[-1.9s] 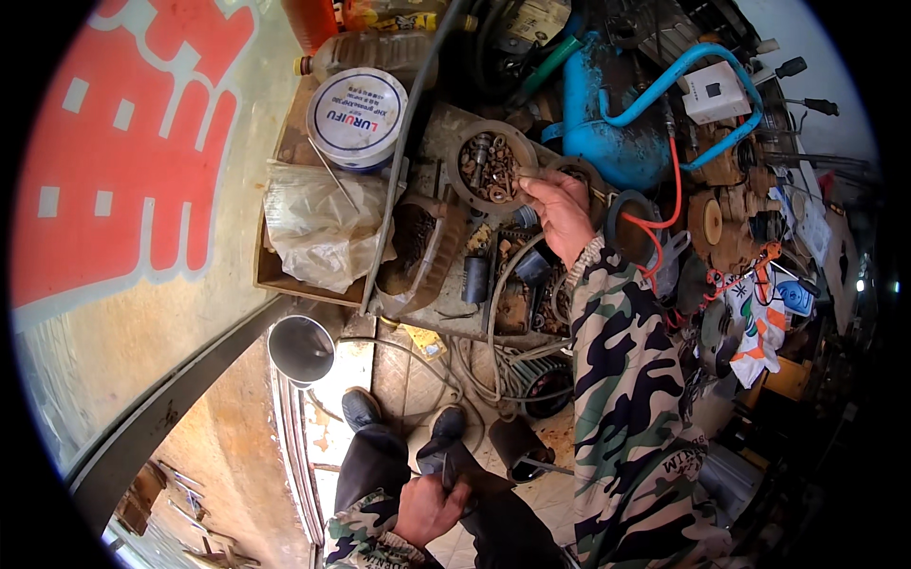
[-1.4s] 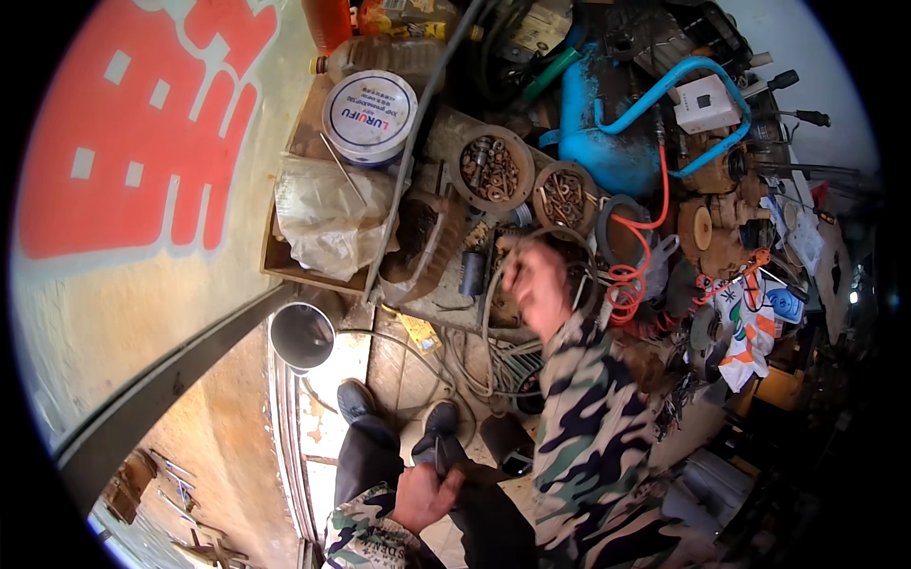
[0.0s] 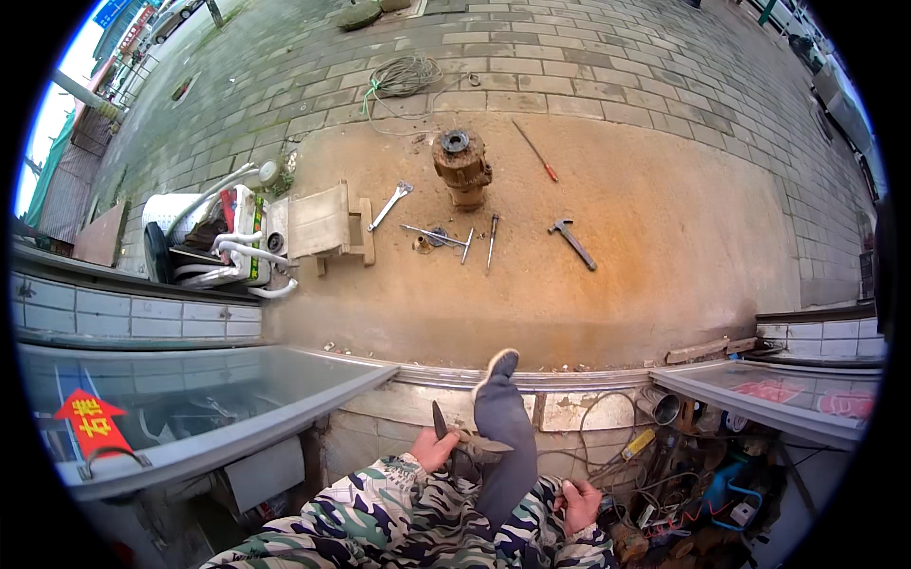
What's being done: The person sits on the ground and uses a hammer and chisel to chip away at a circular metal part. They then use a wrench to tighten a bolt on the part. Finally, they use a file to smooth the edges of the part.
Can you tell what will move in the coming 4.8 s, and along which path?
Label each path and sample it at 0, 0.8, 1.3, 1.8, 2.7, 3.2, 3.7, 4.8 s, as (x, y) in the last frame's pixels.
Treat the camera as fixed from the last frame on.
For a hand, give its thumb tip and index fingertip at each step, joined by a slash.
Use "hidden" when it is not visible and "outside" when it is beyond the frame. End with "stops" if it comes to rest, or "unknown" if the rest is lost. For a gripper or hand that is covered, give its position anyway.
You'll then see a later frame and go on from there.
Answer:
large metal scissors: (441, 428) (383, 189) (403, 149) (393, 113) (385, 148) (389, 155) (389, 150) (387, 165)
dark gray rubber sheet: (480, 442) (412, 211) (408, 168) (411, 147) (392, 181) (395, 182) (404, 175) (404, 160)
small rusty bolt: hidden hidden (495, 206) (446, 216) (403, 224) (419, 226) hidden hidden
left hand: (456, 435)/(464, 441) (395, 193)/(407, 205) (399, 152)/(399, 163) (399, 129)/(397, 138) (387, 152)/(400, 163) (389, 162)/(400, 171) (390, 158)/(409, 161) (383, 141)/(412, 160)
right hand: (565, 484)/(562, 484) (517, 256)/(515, 264) (489, 201)/(492, 204) (444, 214)/(446, 217) (401, 216)/(402, 226) (415, 220)/(416, 229) (424, 197)/(427, 207) (383, 189)/(393, 184)

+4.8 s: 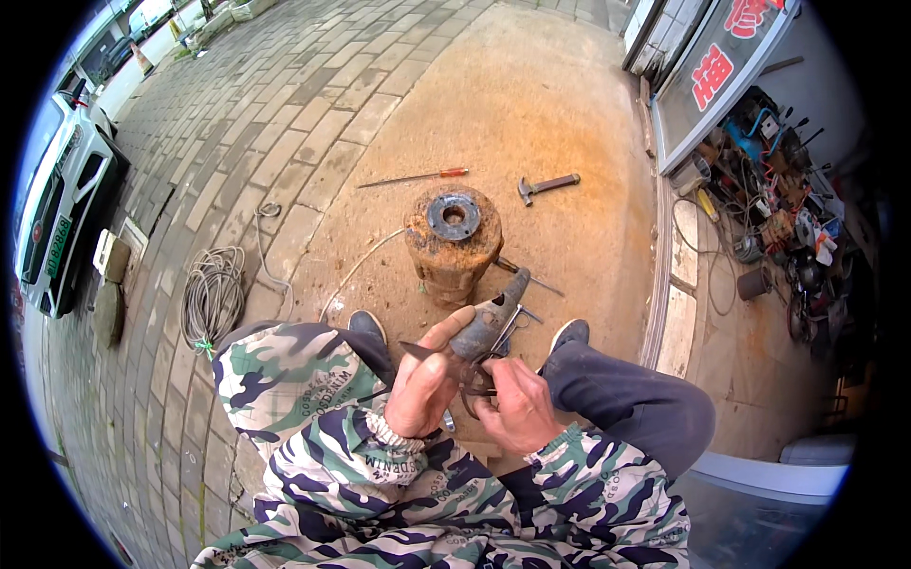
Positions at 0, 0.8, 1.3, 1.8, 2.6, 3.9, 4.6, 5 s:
large metal scissors: (453, 368) (569, 314) (631, 304) (612, 305) (545, 213) (570, 228) (552, 225) (538, 205)
dark gray rubber sheet: (487, 321) (476, 358) (383, 321) (387, 325) (469, 260) (486, 261) (476, 275) (461, 223)
left hand: (431, 352)/(468, 312) (460, 348)/(451, 309) (335, 308)/(310, 258) (347, 313)/(321, 260) (462, 253)/(446, 208) (454, 298)/(447, 274) (466, 300)/(461, 274) (439, 243)/(439, 229)
right hand: (481, 394)/(488, 369) (524, 344)/(542, 333) (600, 305)/(597, 311) (581, 310)/(582, 315) (515, 249)/(527, 241) (538, 269)/(548, 257) (522, 262)/(526, 249) (510, 233)/(519, 233)

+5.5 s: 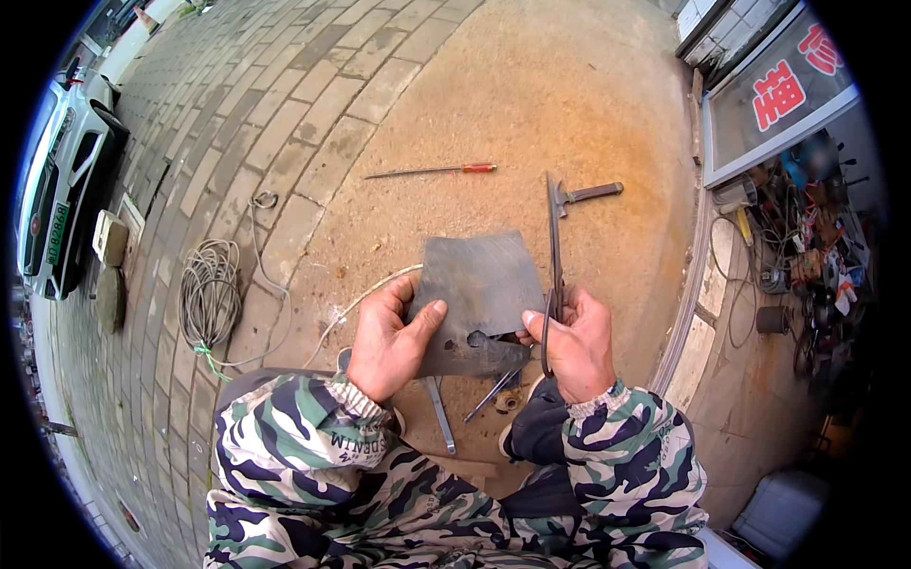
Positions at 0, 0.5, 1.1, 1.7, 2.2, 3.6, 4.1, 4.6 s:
large metal scissors: (555, 277) (613, 266) (527, 410) (565, 412) (478, 471) (487, 462) (480, 467) (524, 448)
dark gray rubber sheet: (477, 299) (380, 288) (415, 371) (403, 370) (379, 351) (419, 377) (417, 385) (412, 382)
left hand: (447, 306)/(444, 292) (357, 287)/(356, 258) (423, 404)/(445, 338) (356, 394)/(389, 325) (337, 371)/(368, 310) (393, 396)/(422, 347) (394, 402)/(422, 355) (401, 402)/(427, 358)
right hand: (526, 311)/(538, 302) (583, 285)/(589, 303) (504, 427)/(477, 394) (511, 448)/(530, 423) (464, 506)/(455, 470) (462, 491)/(458, 475) (463, 500)/(466, 490) (484, 470)/(492, 468)

